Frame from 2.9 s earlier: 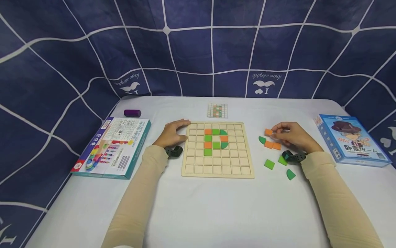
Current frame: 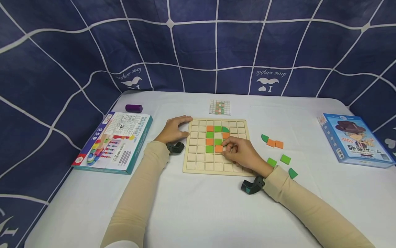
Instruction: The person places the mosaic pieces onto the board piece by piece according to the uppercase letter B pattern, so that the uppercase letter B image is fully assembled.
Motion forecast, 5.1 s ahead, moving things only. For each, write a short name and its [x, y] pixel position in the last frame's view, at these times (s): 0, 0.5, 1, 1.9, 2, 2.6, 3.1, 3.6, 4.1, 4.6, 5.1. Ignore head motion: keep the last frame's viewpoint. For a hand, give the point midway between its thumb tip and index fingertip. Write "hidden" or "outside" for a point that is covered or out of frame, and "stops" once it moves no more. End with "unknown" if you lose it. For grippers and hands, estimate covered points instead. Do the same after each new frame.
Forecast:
dark green quarter-circle tile: [264, 138] [264, 138] [264, 138] [264, 138] [264, 138] [264, 136] [265, 135] [259, 135] [244, 137] [233, 144] [227, 150]
right hand: [221, 151] [220, 152] [224, 149] [260, 132] [261, 132] [262, 139] [266, 137] [260, 134] [245, 136] [233, 144] [227, 150]

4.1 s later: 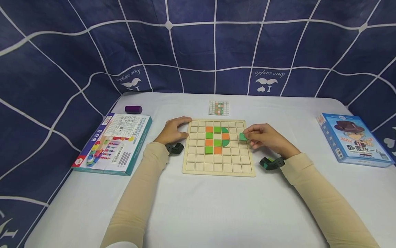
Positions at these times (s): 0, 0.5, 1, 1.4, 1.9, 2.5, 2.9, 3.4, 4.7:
dark green quarter-circle tile: [243, 137] [232, 145] [226, 150] stops
right hand: [244, 136] [232, 144] [227, 150] [226, 151] [226, 152] [230, 148] [248, 143] [278, 140] [283, 147]

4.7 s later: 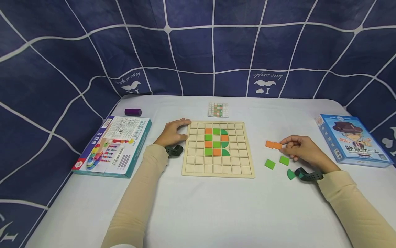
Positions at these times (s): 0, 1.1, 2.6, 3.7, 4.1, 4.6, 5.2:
orange square tile: [277, 145] [266, 144] [219, 157] [208, 159] stops
right hand: [282, 148] [270, 146] [222, 159] [209, 163] [209, 163] [209, 163] [230, 154]

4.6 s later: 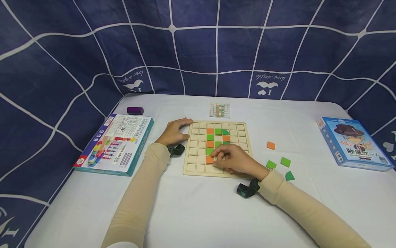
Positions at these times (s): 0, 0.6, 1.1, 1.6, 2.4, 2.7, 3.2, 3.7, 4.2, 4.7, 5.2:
light green square tile: [271, 165] [271, 165] [271, 165] [271, 165] [269, 162] [269, 162] [266, 160] [257, 158] [244, 157] [235, 159] [228, 160]
right hand: [211, 163] [232, 154] [255, 154] [271, 159] [272, 165] [273, 165] [270, 163] [261, 160] [247, 160] [237, 162] [230, 164]

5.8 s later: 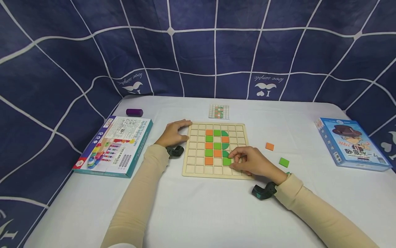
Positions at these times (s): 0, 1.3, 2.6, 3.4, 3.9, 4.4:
light green square tile: [284, 163] hidden [283, 161] [281, 159] [277, 158] [256, 155]
right hand: [229, 165] [263, 160] [287, 163] [285, 161] [281, 160] [260, 157]

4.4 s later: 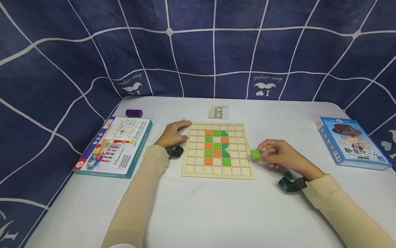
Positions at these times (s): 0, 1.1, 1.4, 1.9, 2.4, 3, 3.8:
light green square tile: [256, 154] [221, 159] [217, 161] [212, 164] [209, 169] stops
right hand: [259, 156] [222, 163] [217, 165] [213, 168] [210, 173] [212, 169] [251, 137]

